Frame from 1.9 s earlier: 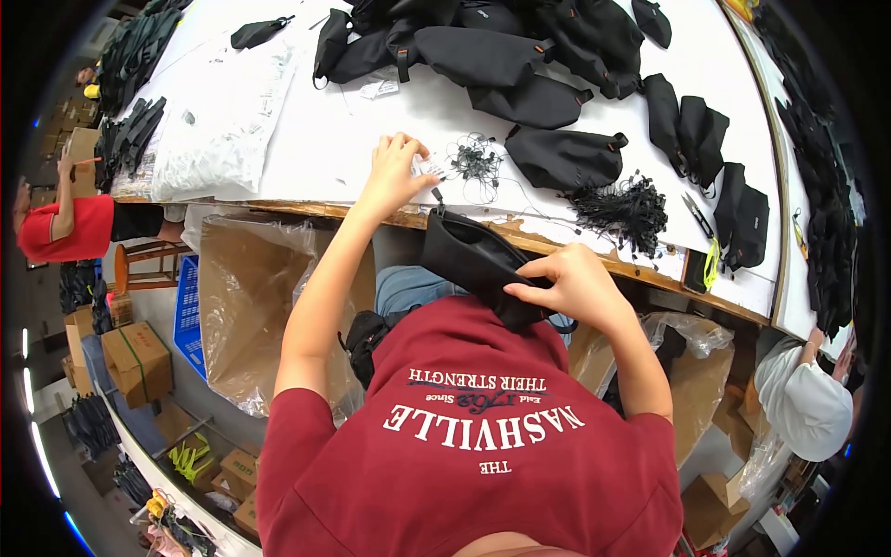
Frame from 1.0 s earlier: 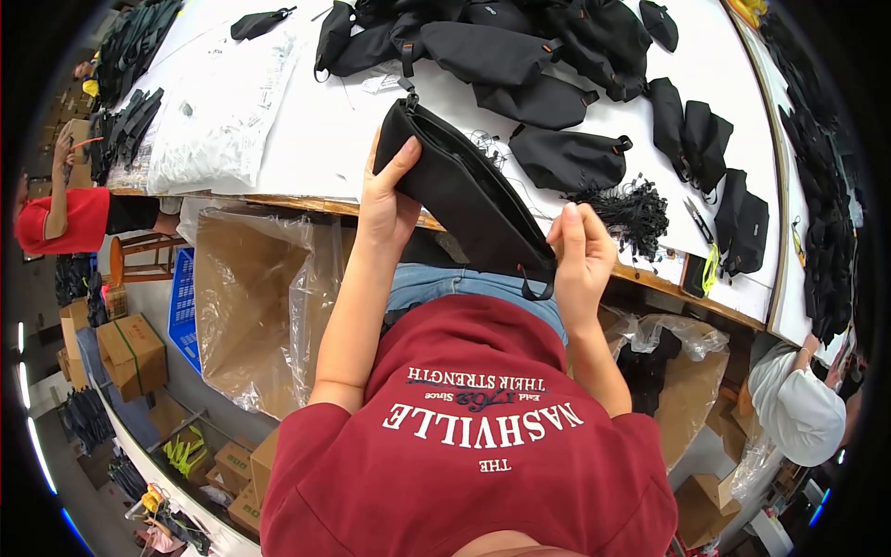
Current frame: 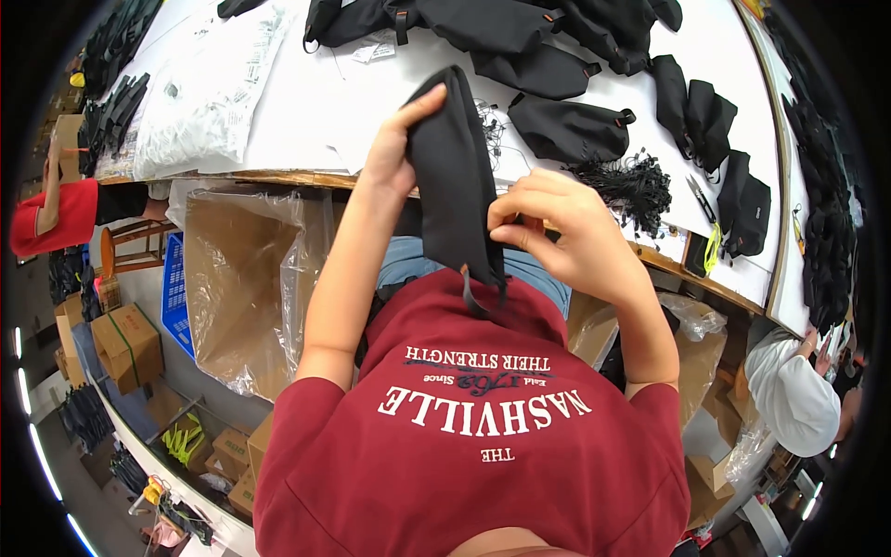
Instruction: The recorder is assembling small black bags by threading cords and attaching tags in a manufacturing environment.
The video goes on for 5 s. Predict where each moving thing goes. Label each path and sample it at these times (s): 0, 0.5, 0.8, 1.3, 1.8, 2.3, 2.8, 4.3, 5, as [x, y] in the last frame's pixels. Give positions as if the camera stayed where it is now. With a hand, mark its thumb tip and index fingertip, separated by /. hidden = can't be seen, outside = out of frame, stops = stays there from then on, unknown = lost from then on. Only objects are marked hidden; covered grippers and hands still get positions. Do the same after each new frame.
black zippered pouch: [457, 178] [440, 161] [454, 156] [473, 169] [504, 197] [701, 121] [736, 138] stops
handful of small white packets: hidden hidden hidden hidden hidden hidden hidden [169, 100] [375, 46]
left hand: [433, 92]/[453, 92] [408, 78]/[430, 70] [398, 87]/[416, 84] [421, 166]/[409, 129] [427, 160]/[425, 148] [398, 156]/[418, 149] [331, 90]/[347, 91] [169, 100]/[181, 109] [378, 51]/[365, 76]
right hand: [504, 232]/[508, 220] [492, 246]/[499, 234] [515, 194]/[519, 160] [579, 164]/[554, 140] [575, 218]/[568, 183] [731, 159]/[736, 151] [730, 149]/[744, 147] [748, 217]/[753, 208] [649, 144]/[645, 126]

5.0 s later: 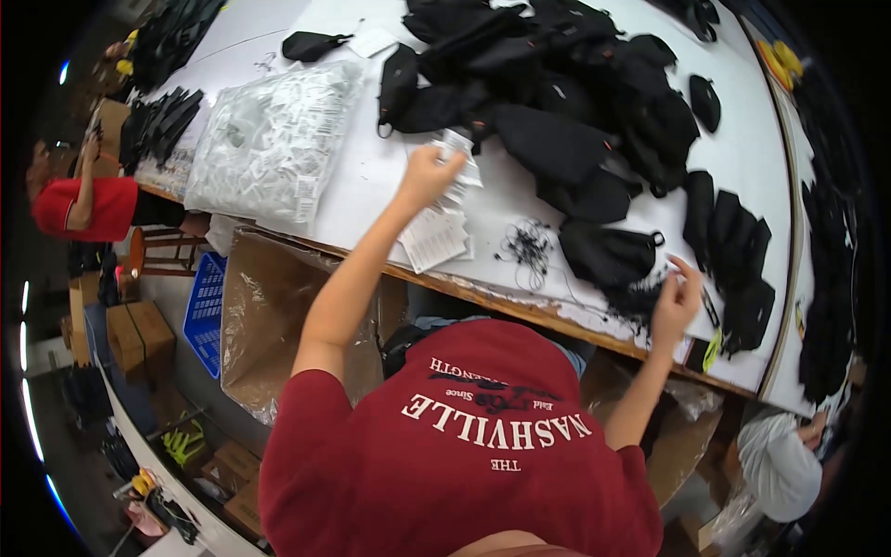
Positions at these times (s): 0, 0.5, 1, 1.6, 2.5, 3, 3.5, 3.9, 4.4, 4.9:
black zippered pouch: [551, 142] [551, 142] [551, 142] [551, 142] [551, 142] [551, 142] [551, 142] [551, 142] [551, 142] [569, 177]
black and white card tag: hidden hidden [404, 226] [403, 218] [499, 286] [494, 300] [494, 304] [498, 347] [517, 324] [518, 316]
thin black cord: hidden [585, 295] [568, 298] [609, 292] [588, 287] [529, 285] [527, 295] [518, 323] [533, 315] [536, 291]
handful of small white packets: [457, 153] [521, 214] stops
left hand: [456, 153]/[439, 173] [510, 215]/[507, 188] [415, 234]/[387, 202] [409, 229]/[391, 221] [513, 291]/[511, 274] [505, 300]/[509, 283] [505, 309]/[514, 294] [510, 318]/[512, 317] [496, 188]/[484, 174] [509, 199]/[503, 194]
right hand: [674, 275]/[673, 259] [600, 297]/[602, 290] [580, 308]/[590, 300] [616, 293]/[614, 286] [601, 282]/[591, 280] [532, 298]/[533, 294] [533, 302]/[536, 296] [525, 326]/[529, 323] [534, 320]/[533, 323] [537, 300]/[538, 302]

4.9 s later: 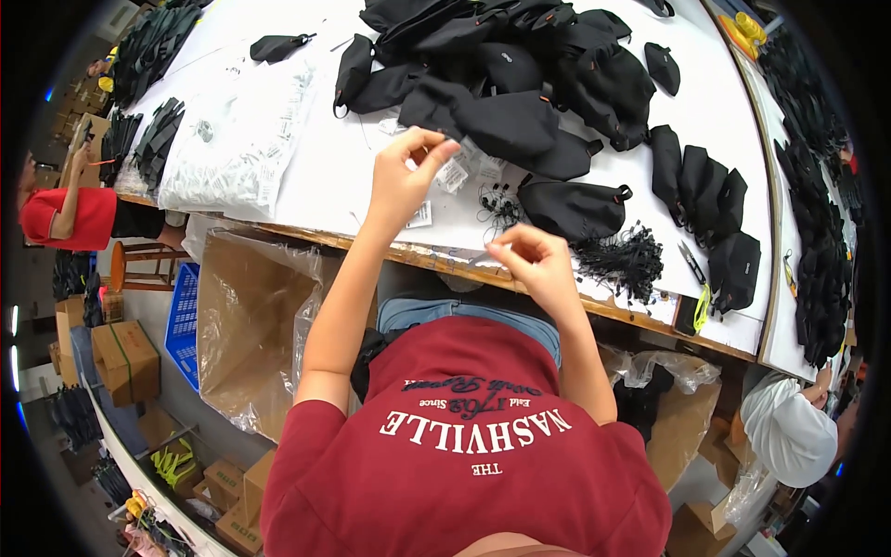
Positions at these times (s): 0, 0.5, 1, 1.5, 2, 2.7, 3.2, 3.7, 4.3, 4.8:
black zippered pouch: [434, 106] [427, 179] [421, 176] [420, 182] [420, 181] [421, 182] [421, 183] [406, 227] [453, 274] [451, 280]
black zippered pouch: [511, 123] [515, 152] [507, 157] stops
black and white card tag: [473, 266] [473, 257] [474, 248] [474, 249] [470, 250] [466, 245] [472, 268] [472, 283] hidden hidden
thin black cord: [490, 240] [466, 228] [469, 228] [482, 232] [483, 233] [479, 236] [459, 259] [478, 354] hidden hidden
left hand: [451, 149]/[447, 148] [450, 232]/[454, 220] [436, 216]/[435, 214] [470, 242]/[469, 236] [473, 244]/[469, 242] [474, 251]/[470, 247] [456, 268]/[452, 261] [462, 362]/[467, 354] [424, 289]/[433, 273] [418, 291]/[438, 271]
right hand: [492, 248]/[495, 252] [468, 239]/[468, 232] [498, 231]/[504, 226] [495, 227]/[494, 219] [492, 227]/[495, 217] [483, 235]/[490, 230] [478, 217]/[462, 224] [434, 217]/[434, 231] [477, 269]/[489, 263] [477, 282]/[484, 272]

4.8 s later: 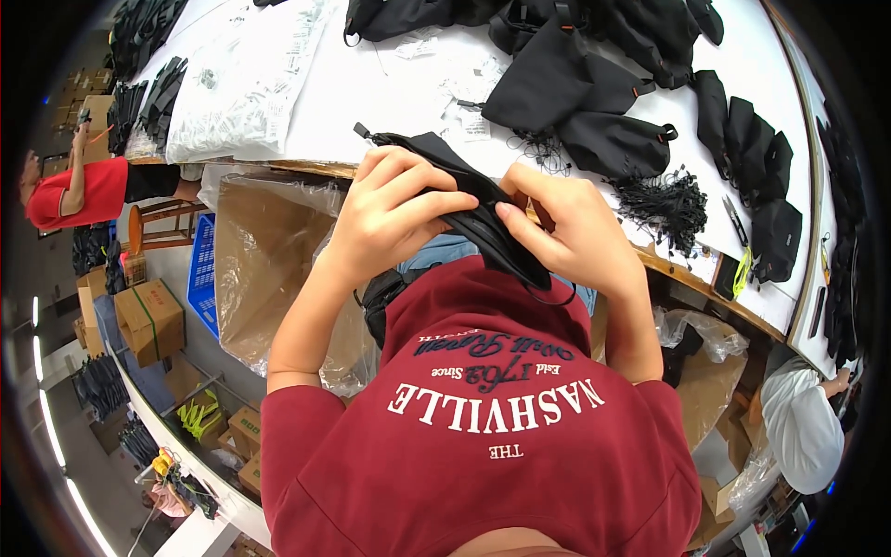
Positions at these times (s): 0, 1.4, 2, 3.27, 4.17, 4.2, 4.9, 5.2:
black zippered pouch: [476, 209] [448, 250] [411, 243] [486, 241] [500, 242] [501, 241] [497, 156] [470, 137]
black and white card tag: hidden [529, 254] [544, 224] [643, 154] hidden hidden hidden hidden
left hand: [438, 222]/[461, 199] [433, 281]/[444, 242] [397, 248]/[404, 240] [455, 266]/[452, 247] [472, 124]/[461, 109] [472, 126]/[462, 111] [443, 152]/[451, 120] [453, 124]/[463, 112]
right hand: [506, 211]/[515, 201] [517, 268]/[494, 213] [547, 237]/[550, 229] [655, 159]/[639, 144] [532, 275]/[535, 258] [534, 273]/[535, 258] [539, 208]/[542, 192] [541, 182]/[543, 175]

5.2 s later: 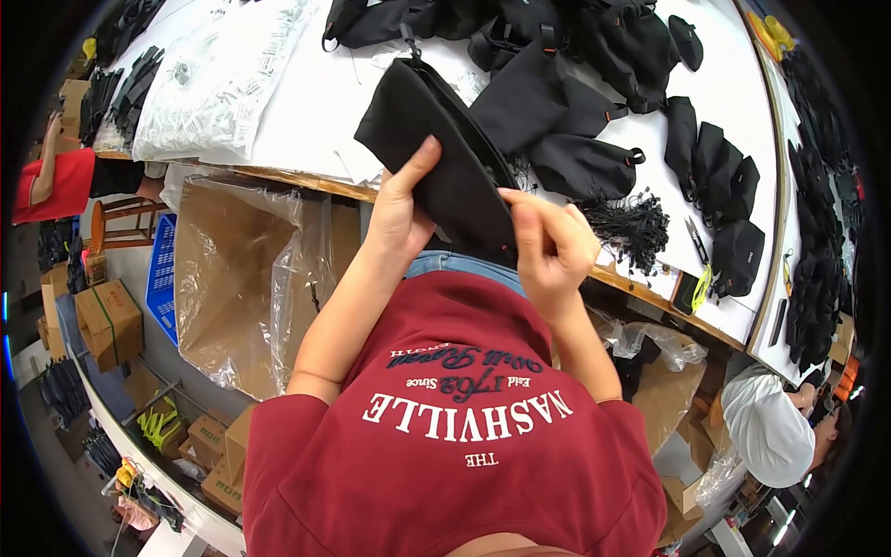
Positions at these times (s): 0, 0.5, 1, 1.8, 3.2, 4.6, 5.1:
black zippered pouch: [443, 156] [489, 230] [477, 259] [452, 176] [499, 210] [745, 176] [740, 195]
left hand: [427, 142]/[436, 128] [496, 208]/[501, 176] [491, 177]/[509, 155] [442, 57]/[460, 74] [467, 202]/[450, 160] [382, 162]/[392, 162] [402, 177]/[412, 178]
right hand: [512, 206]/[514, 199] [559, 166]/[570, 144] [530, 195]/[537, 187] [488, 268]/[488, 259] [549, 244]/[560, 185] [737, 183]/[745, 185] [741, 203]/[738, 203]

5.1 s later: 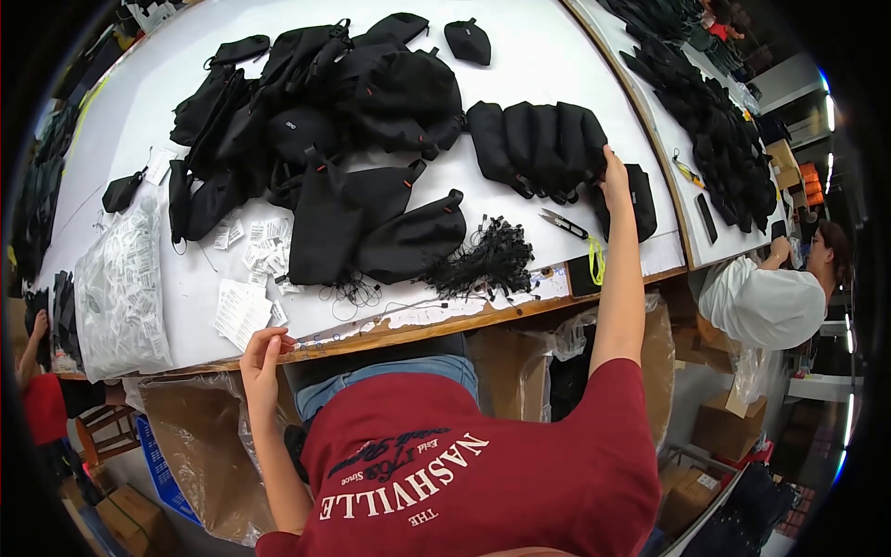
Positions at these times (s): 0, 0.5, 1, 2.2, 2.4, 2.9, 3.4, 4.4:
black zippered pouch: [593, 142] [582, 131] [581, 144] [562, 122] stops
black zippered pouch: [608, 195] [608, 195] [608, 195] [597, 183] [587, 171] [584, 143] [576, 130] [576, 130]
black zippered pouch: hidden hidden hidden [624, 190] [624, 190] [620, 205] [599, 155] [603, 154]
black zippered pouch: [640, 201] [640, 201] [640, 201] [640, 201] [640, 201] [640, 201] [640, 201] [629, 162]
left hand: [276, 337]/[284, 333] [461, 238]/[470, 225] [526, 144]/[507, 117] [573, 161]/[580, 149] [584, 164]/[595, 144] [584, 172]/[594, 152] stops
right hand: [596, 150]/[596, 150] [564, 141]/[583, 120] [566, 151]/[598, 140] [585, 208]/[605, 190] [583, 181]/[596, 160] [629, 214]/[641, 204] [606, 157]/[612, 148] [641, 177]/[634, 180]

